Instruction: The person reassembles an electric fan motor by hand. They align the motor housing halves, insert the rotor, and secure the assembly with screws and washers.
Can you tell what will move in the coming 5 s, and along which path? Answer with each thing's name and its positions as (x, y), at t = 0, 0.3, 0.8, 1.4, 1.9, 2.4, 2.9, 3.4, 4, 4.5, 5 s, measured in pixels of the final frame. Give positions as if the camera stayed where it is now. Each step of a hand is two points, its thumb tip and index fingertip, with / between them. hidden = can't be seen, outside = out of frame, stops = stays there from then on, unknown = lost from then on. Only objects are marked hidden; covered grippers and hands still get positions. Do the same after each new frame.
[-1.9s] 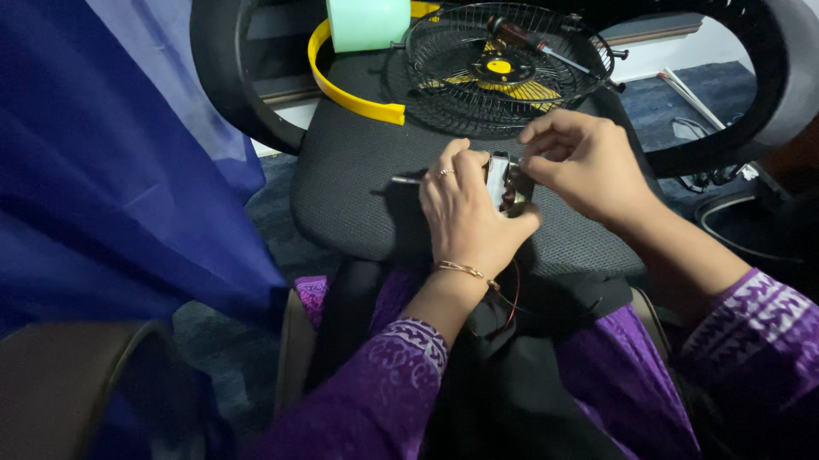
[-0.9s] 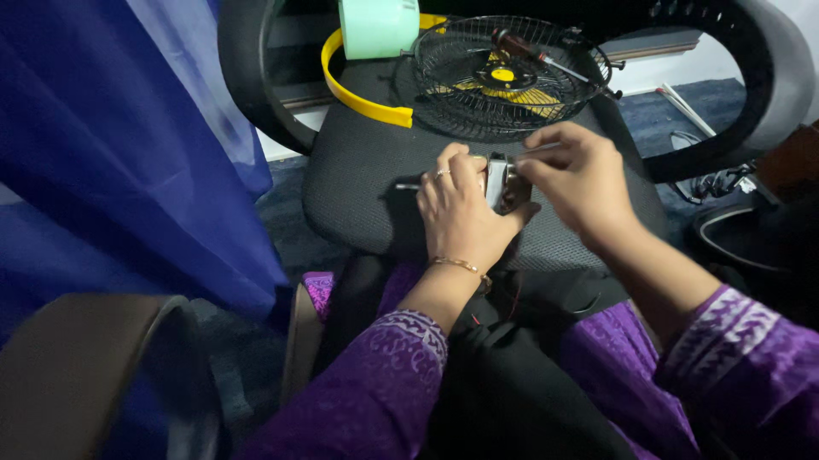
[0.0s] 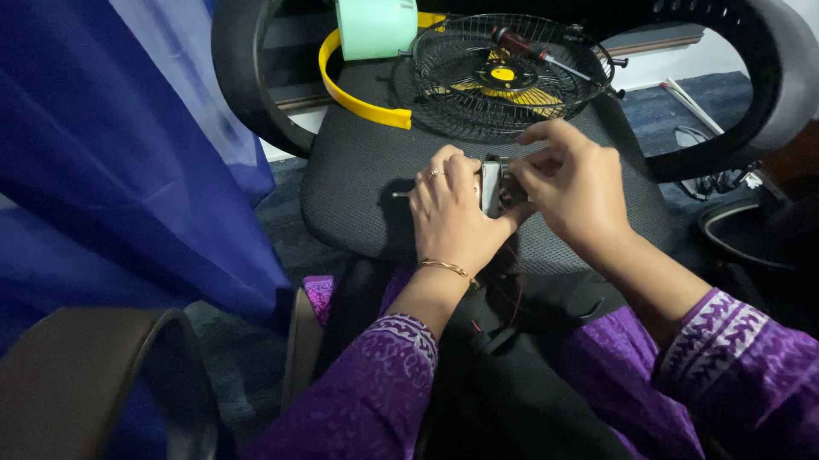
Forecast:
right hand: (517, 167)/(525, 141) (513, 160)/(518, 145) (516, 173)/(513, 165) (543, 159)/(528, 154) (538, 168)/(534, 169) (530, 160)/(524, 156) (523, 161)/(527, 151) (525, 157)/(525, 148) (524, 157)/(529, 150) (519, 164)/(529, 162) (517, 158)/(515, 157)

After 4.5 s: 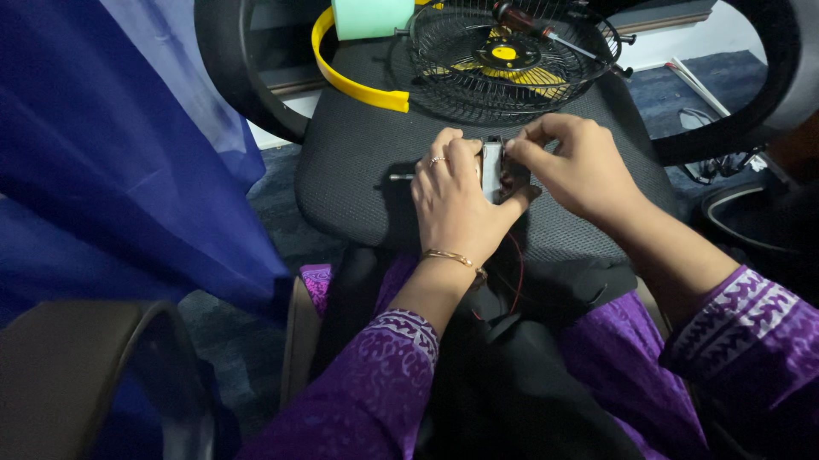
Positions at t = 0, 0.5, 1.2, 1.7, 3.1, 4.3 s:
right hand: (520, 151)/(531, 149) (519, 144)/(517, 144) (525, 145)/(537, 112) (530, 145)/(551, 121) (519, 135)/(514, 139) (526, 149)/(517, 143)

